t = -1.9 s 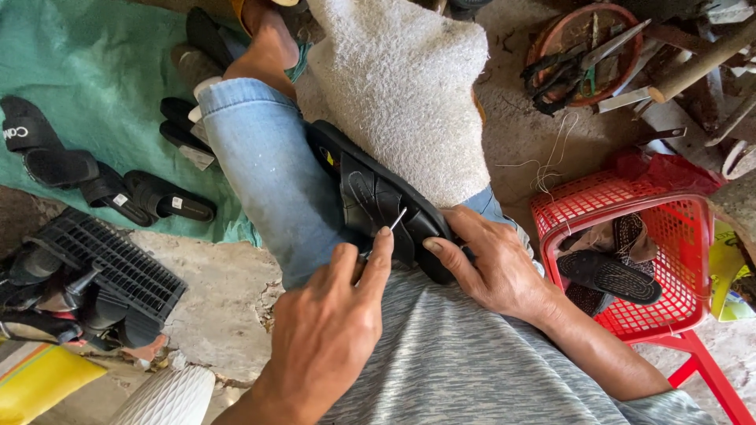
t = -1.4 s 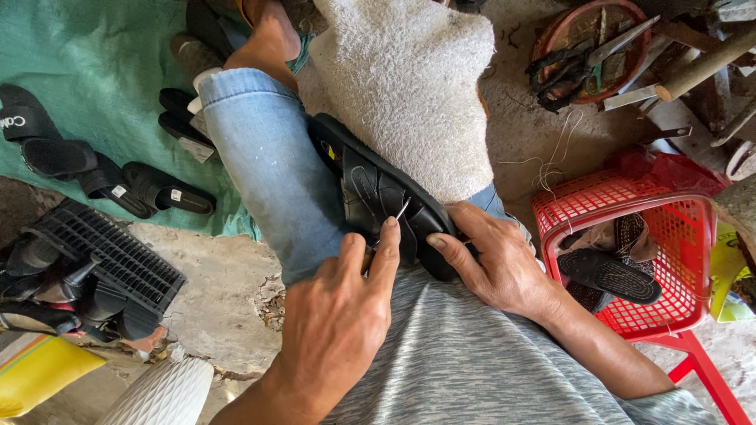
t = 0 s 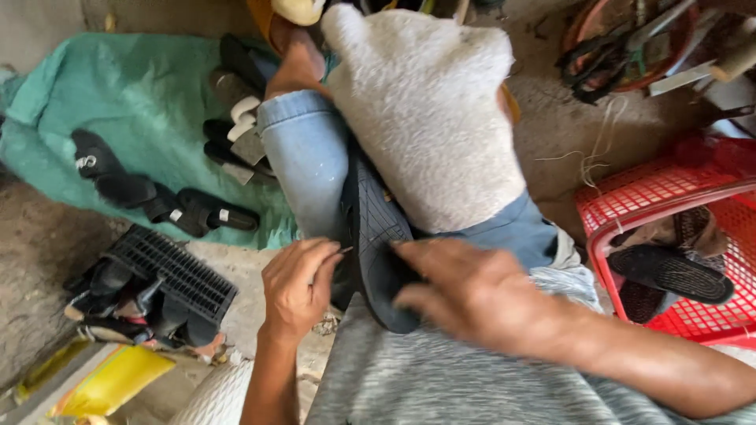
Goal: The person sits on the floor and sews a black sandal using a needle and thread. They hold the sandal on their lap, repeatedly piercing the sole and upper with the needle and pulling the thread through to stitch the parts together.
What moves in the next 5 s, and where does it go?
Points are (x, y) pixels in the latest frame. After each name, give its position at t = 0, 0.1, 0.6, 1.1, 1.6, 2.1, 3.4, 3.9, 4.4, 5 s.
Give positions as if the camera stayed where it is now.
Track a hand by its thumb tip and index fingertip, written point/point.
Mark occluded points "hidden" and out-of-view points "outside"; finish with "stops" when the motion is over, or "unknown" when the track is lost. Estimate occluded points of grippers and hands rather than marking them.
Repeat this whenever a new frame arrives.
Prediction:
black leather sandal: (378, 242) (374, 239) (373, 240) (362, 228) (366, 216) (371, 225) (354, 237) (354, 247) (333, 277) (339, 239)
stitching awl needle: (344, 250) (334, 252) (345, 252) (357, 246) (355, 250) (362, 250) (331, 257) (340, 263) (324, 299) (326, 256)
thin black thread: hidden hidden (448, 209) (448, 209) (448, 209) (448, 209) (448, 209) (385, 269) (349, 284) (356, 242)
left hand: (339, 252)/(340, 245) (328, 253)/(330, 248) (335, 259)/(342, 250) (363, 251)/(341, 261) (356, 259)/(335, 272) (349, 289)/(358, 255) (318, 269)/(331, 257) (344, 288)/(340, 265) (332, 317)/(326, 296) (331, 272)/(328, 254)
right hand: (404, 298)/(404, 243) (450, 254)/(435, 231) (417, 289)/(424, 235) (372, 297)/(379, 245) (376, 293)/(383, 242) (383, 292)/(392, 232) (375, 257)/(363, 231) (391, 289)/(388, 282) (342, 304)/(324, 294) (354, 251)/(358, 255)

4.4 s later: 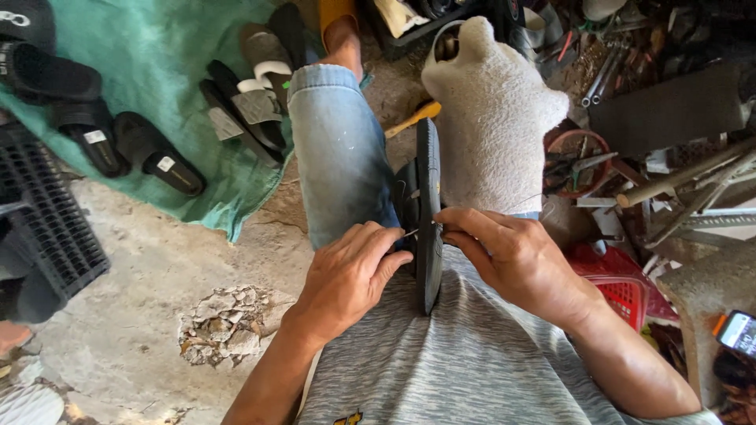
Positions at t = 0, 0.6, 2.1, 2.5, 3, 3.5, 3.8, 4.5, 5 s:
black leather sandal: (423, 215) (406, 196) (417, 165) (412, 161) (410, 165) (415, 163) (430, 167) stops
stitching awl needle: (406, 234) (386, 209) (358, 214) (374, 211) (404, 231) (404, 205) (398, 206) (360, 234) (413, 208)
thin black thread: (442, 224) (424, 203) (396, 179) hidden hidden hidden (425, 194) (406, 229) (368, 171)
left hand: (410, 253)/(405, 234) (389, 224)/(385, 209) (368, 217)/(350, 238) (381, 210)/(376, 189) (405, 210)/(381, 238) (390, 190)/(397, 174) (417, 210)/(415, 222) (383, 236)/(369, 255) (416, 207)/(416, 188)
right hand: (445, 233)/(433, 217) (439, 203)/(434, 211) (528, 198)/(518, 227) (416, 243)/(438, 161) (413, 237)/(425, 171) (418, 237)/(431, 169) (452, 226)/(451, 172) (568, 207)/(573, 205) (477, 199)/(483, 205)

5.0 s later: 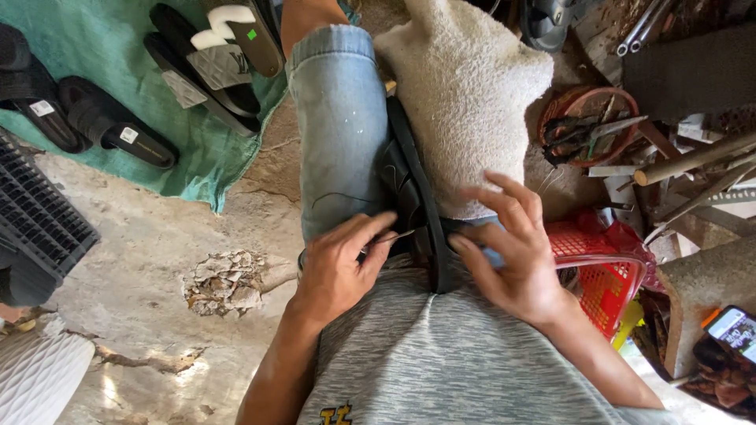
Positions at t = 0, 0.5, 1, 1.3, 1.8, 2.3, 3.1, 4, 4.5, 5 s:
black leather sandal: (415, 195) (437, 183) (471, 206) (464, 204) (482, 204) (485, 210) (493, 203) (437, 198) (411, 228) (413, 222)
stitching awl needle: (390, 238) (416, 239) (488, 258) (483, 258) (500, 230) (518, 243) (526, 234) (435, 219) (386, 223) (389, 225)
left hand: (393, 237)/(394, 214) (433, 224)/(433, 209) (494, 240)/(494, 245) (489, 247)/(485, 248) (473, 264)/(498, 226) (487, 283)/(514, 249) (496, 275)/(524, 240) (398, 234)/(437, 217) (378, 229)/(382, 220) (380, 229)/(386, 224)
right hand: (460, 242)/(468, 245) (457, 252)/(474, 199) (519, 252)/(521, 225) (517, 249)/(525, 253) (551, 254)/(518, 235) (535, 247)/(520, 246) (543, 255)/(528, 235) (440, 248)/(468, 218) (519, 247)/(505, 225) (480, 272)/(493, 232)

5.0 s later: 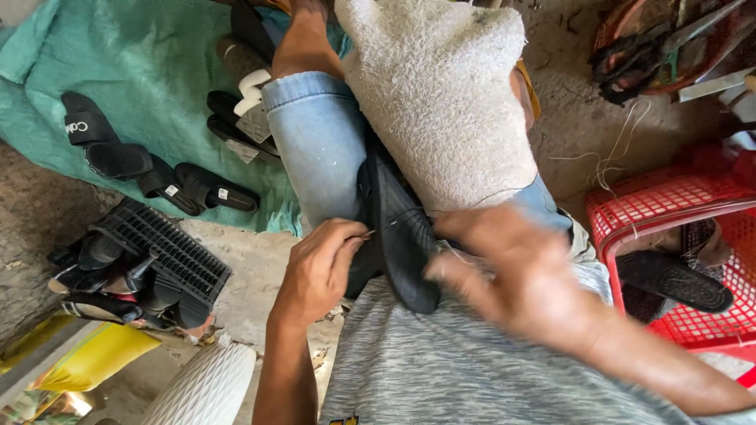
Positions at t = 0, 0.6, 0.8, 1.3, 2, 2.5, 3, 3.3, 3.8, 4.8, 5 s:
black leather sandal: (396, 224) (389, 213) (389, 207) (396, 205) (392, 218) (386, 217) (376, 215) (372, 208) (378, 200) (368, 229) (368, 229)
stitching awl needle: (366, 234) (375, 233) (375, 232) (392, 224) (368, 228) (387, 217) (380, 226) (383, 225) (328, 257) (363, 238) (358, 240)
thin black thread: (484, 196) (484, 196) (484, 196) (484, 196) (484, 196) (449, 246) (409, 213) (405, 214) (360, 240) (384, 219) (378, 220)
left hand: (355, 239)/(364, 233) (388, 241)/(351, 252) (386, 242)/(352, 252) (369, 242)/(384, 221) (357, 242)/(357, 231) (367, 232)/(374, 222) (386, 248)/(372, 230) (392, 246)/(368, 234) (345, 271)/(317, 275) (358, 250)/(357, 257) (353, 250)/(348, 259)
right hand: (443, 268)/(451, 224) (408, 278)/(413, 223) (407, 276)/(413, 219) (418, 272)/(422, 211) (412, 244)/(408, 213) (463, 252)/(441, 257) (422, 224)/(409, 208) (415, 234)/(399, 205) (440, 233)/(420, 217) (447, 287)/(456, 306) (355, 249)/(339, 219)

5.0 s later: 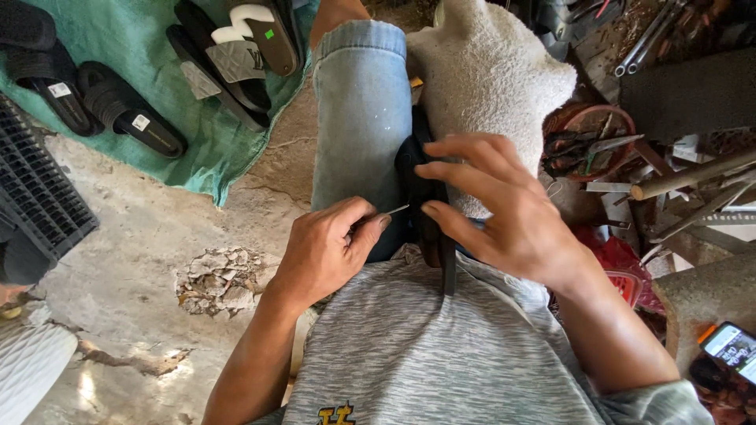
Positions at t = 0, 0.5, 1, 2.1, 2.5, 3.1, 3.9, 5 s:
black leather sandal: (426, 198) (426, 204) (446, 195) (474, 188) (478, 187) (488, 186) (487, 169) (487, 177)
stitching awl needle: (391, 211) (366, 221) (433, 215) (460, 221) (458, 213) (467, 227) (411, 240) (399, 209)
thin black thread: (417, 197) (411, 191) hidden hidden hidden hidden (420, 245) hidden
left hand: (384, 219)/(371, 229) (394, 222)/(379, 190) (415, 209)/(435, 207) (450, 197)/(457, 193) (443, 197)/(465, 195) (455, 197)/(461, 201) (424, 246)/(414, 258) (420, 214)/(421, 206)
right hand: (429, 211)/(421, 176) (419, 190)/(416, 185) (469, 245)/(473, 214) (492, 234)/(481, 210) (491, 231)/(481, 210) (492, 234)/(484, 212) (548, 241)/(529, 233) (486, 252)/(493, 233)

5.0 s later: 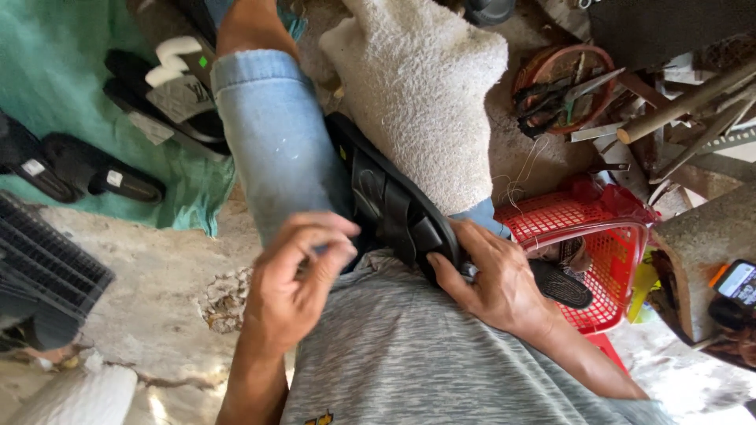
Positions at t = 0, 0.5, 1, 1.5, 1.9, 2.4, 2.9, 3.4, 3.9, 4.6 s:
black leather sandal: (396, 201) (434, 201) (431, 224) (429, 213) (392, 210) (377, 178) (390, 157) (363, 185) (345, 205) (364, 227)
stitching awl needle: (319, 250) (448, 270) (473, 255) (450, 244) (349, 246) (360, 213) (380, 198) (324, 212) (306, 224) (346, 240)
thin black thread: hidden hidden hidden hidden hidden hidden hidden hidden (472, 171) (405, 241)
left hand: (341, 250)/(344, 240) (400, 323)/(420, 291) (433, 306)/(458, 270) (411, 294)/(440, 258) (318, 272)/(343, 249) (318, 241)/(352, 212) (341, 223)/(381, 197) (310, 211)/(321, 207) (292, 224)/(302, 217) (337, 248)/(337, 247)
right hand: (436, 258)/(444, 234) (493, 236)/(470, 222) (491, 252)/(463, 223) (466, 259)/(463, 218) (406, 272)/(399, 234) (387, 246)/(394, 206) (404, 233)/(403, 199) (400, 248)/(411, 211) (405, 220)/(383, 194) (420, 257)/(409, 251)

